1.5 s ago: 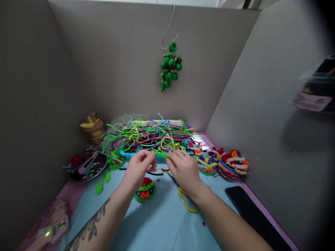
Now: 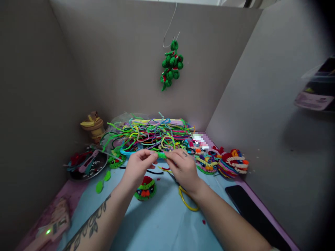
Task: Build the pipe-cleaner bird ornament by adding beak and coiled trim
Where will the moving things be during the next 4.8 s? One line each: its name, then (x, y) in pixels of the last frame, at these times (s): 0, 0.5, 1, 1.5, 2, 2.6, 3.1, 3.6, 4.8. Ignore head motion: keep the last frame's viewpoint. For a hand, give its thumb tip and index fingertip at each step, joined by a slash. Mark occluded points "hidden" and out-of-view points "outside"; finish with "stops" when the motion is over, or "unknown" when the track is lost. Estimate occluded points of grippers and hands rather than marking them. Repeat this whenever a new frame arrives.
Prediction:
green pipe-cleaner coil: (161, 155) (164, 151) (162, 154) (162, 155) (161, 156) (159, 157) (157, 150) (146, 148) (156, 158)
translucent glue stick: (168, 156) (172, 154) (170, 157) (170, 156) (168, 157) (166, 158) (168, 155) (157, 158) hidden
left hand: (159, 154)/(157, 157) (160, 158)/(159, 151) (157, 156)/(158, 147) (157, 153)/(158, 152) (157, 152)/(156, 148) (154, 151)/(144, 148) (153, 151)/(147, 140) (151, 148)/(151, 148) (154, 161)/(155, 161)
right hand: (168, 158)/(162, 157) (170, 155)/(167, 155) (166, 158)/(164, 158) (167, 158)/(164, 157) (169, 160)/(163, 159) (166, 161)/(162, 158) (167, 157)/(165, 158) (160, 163)/(159, 164) (162, 163)/(159, 157)

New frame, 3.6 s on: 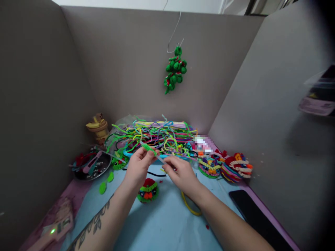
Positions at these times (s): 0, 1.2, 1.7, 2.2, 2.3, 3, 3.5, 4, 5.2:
green pipe-cleaner coil: (150, 149) (159, 159) (153, 160) (120, 143) (119, 144) (95, 144) (98, 143) (90, 139) (91, 138)
left hand: (155, 149)/(155, 150) (157, 163)/(158, 162) (155, 162)/(157, 158) (125, 145)/(125, 141) (124, 145)/(123, 142) (98, 146)/(102, 141) (96, 145)/(104, 140) (91, 143)/(96, 135) (94, 140)/(99, 133)
right hand: (164, 165)/(162, 165) (165, 165)/(163, 159) (165, 168)/(161, 162) (187, 144)/(182, 143) (181, 145)/(175, 145) (159, 150)/(156, 148) (155, 136)/(154, 139) (129, 136)/(125, 136) (153, 138)/(154, 139)

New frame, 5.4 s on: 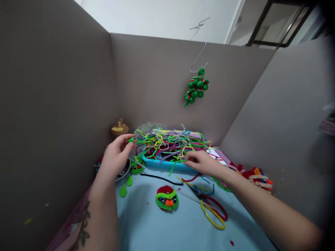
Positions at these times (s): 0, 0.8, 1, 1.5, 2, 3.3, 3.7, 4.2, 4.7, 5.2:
green pipe-cleaner coil: (131, 140) (178, 183) (178, 190) (177, 201) (181, 208) (195, 212) (195, 213) (194, 218) (188, 215) (183, 196)
long green pipe cleaner: (176, 160) (227, 217) (220, 222) (174, 246) outside outside outside outside outside outside
left hand: (135, 142)/(135, 136) (185, 182)/(182, 179) (185, 192)/(182, 186) (187, 201)/(187, 204) (188, 208)/(191, 208) (201, 211)/(200, 211) (201, 215)/(197, 212) (202, 217)/(199, 227) (196, 216)/(193, 218) (186, 197)/(186, 196)
right hand: (187, 165)/(188, 168) (217, 194)/(217, 200) (209, 199)/(211, 208) (200, 200)/(198, 200) (196, 203)/(193, 196) (203, 215)/(198, 215) (201, 215)/(197, 215) (204, 218)/(199, 219) (202, 214)/(199, 214) (195, 221)/(192, 222)

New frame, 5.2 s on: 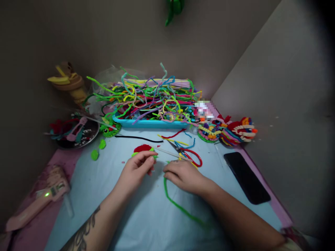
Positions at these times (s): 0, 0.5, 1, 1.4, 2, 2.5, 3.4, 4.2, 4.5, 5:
green pipe-cleaner coil: (153, 156) (155, 160) (159, 162) (161, 168) (159, 171) (159, 171) (160, 180) (164, 180) (159, 172) (164, 176)
long green pipe cleaner: (177, 205) (207, 165) (170, 168) (186, 202) (187, 206) (187, 207) (187, 212) (156, 223) (163, 220) (133, 220)
left hand: (155, 158)/(157, 155) (158, 162)/(156, 159) (162, 165)/(161, 160) (166, 171)/(164, 165) (167, 170)/(163, 170) (167, 170)/(162, 169) (170, 176)/(164, 168) (165, 182)/(170, 182) (167, 174)/(162, 171) (169, 182)/(166, 176)
right hand: (166, 173)/(163, 174) (221, 144)/(237, 136) (174, 169)/(167, 169) (170, 168)/(168, 170) (170, 172)/(170, 177) (170, 171)/(170, 172) (168, 176)/(167, 176) (169, 172)/(174, 177) (172, 172)/(168, 167) (174, 180)/(169, 176)

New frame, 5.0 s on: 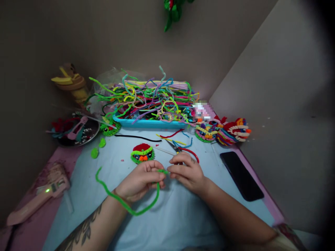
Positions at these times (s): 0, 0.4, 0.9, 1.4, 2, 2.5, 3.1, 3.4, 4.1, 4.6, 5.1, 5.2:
green pipe-cleaner coil: (162, 172) (161, 172) (158, 172) (156, 171) (158, 168) (154, 169) (155, 167) (156, 166) (155, 169) (164, 172) (156, 171) (159, 172)
long green pipe cleaner: (132, 212) (131, 199) (129, 217) (123, 210) (128, 200) (123, 203) (135, 222) (129, 196) (126, 204) (132, 223) (124, 204) (126, 205)
left hand: (167, 177)/(163, 172) (170, 177)/(164, 172) (163, 173)/(164, 172) (164, 173)/(163, 172) (165, 171)/(159, 168) (162, 171)/(159, 169) (161, 174)/(164, 175) (163, 170)/(158, 167) (163, 171)/(160, 170) (162, 176)/(165, 177) (166, 173)/(161, 171) (168, 175)/(162, 172)
right hand: (171, 175)/(167, 172) (168, 176)/(168, 175) (166, 162)/(168, 167) (167, 165)/(168, 171) (169, 168)/(166, 170) (167, 166)/(166, 164) (164, 165)/(168, 171) (168, 165)/(165, 164) (167, 166)/(167, 166) (165, 167)/(170, 171) stops

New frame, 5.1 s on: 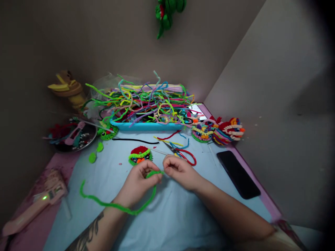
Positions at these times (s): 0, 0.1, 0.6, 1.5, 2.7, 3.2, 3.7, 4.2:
green pipe-cleaner coil: (154, 174) (156, 174) (152, 172) (154, 176) (146, 162) (145, 166) (151, 166) (135, 155)
long green pipe cleaner: (122, 208) (124, 209) (131, 220) (149, 219) (166, 201) (173, 202) (178, 186) (87, 121)
translucent glue stick: (213, 153) (213, 153) (213, 153) (213, 153) (161, 153) (159, 160) (168, 151) (156, 159)
left hand: (163, 175)/(158, 173) (165, 177)/(159, 174) (157, 172)/(157, 172) (160, 178)/(160, 177) (152, 163)/(151, 154) (154, 166)/(151, 160) (154, 167)/(155, 163) (126, 150)/(123, 147)
right hand: (163, 169)/(166, 173) (163, 170)/(166, 174) (163, 166)/(162, 166) (167, 174)/(163, 179) (168, 155)/(163, 152) (157, 174)/(157, 165) (171, 159)/(166, 157) (167, 166)/(160, 159)

